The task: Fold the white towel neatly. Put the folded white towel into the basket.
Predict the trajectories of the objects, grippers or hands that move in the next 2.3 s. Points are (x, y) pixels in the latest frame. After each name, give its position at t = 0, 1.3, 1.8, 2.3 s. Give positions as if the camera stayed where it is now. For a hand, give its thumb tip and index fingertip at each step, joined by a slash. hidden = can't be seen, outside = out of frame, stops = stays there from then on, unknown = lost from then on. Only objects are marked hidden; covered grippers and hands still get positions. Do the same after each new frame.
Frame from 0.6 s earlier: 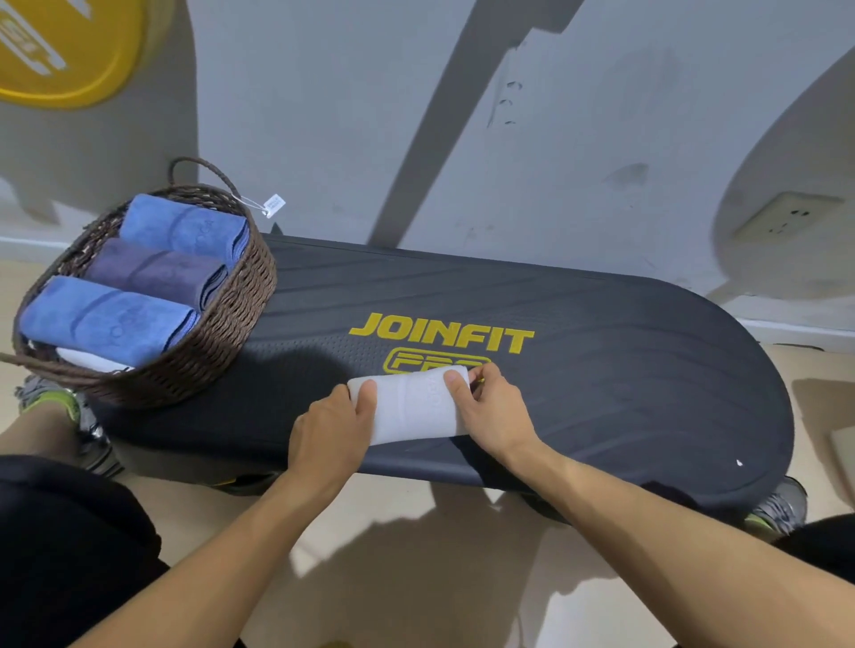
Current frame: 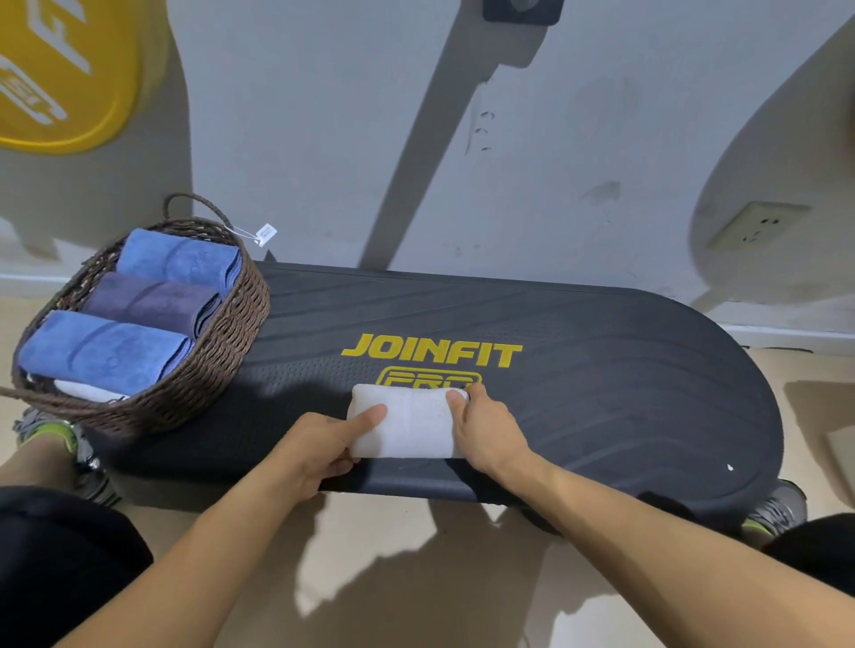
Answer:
folded white towel: (409, 421) (168, 225) (165, 232) (163, 231)
left hand: (384, 411)/(375, 437) (116, 191)/(124, 211) (143, 230)/(143, 208) (124, 231)/(118, 200)
right hand: (455, 389)/(464, 403) (201, 214)/(217, 231) (174, 235)/(191, 223) (192, 251)/(206, 226)

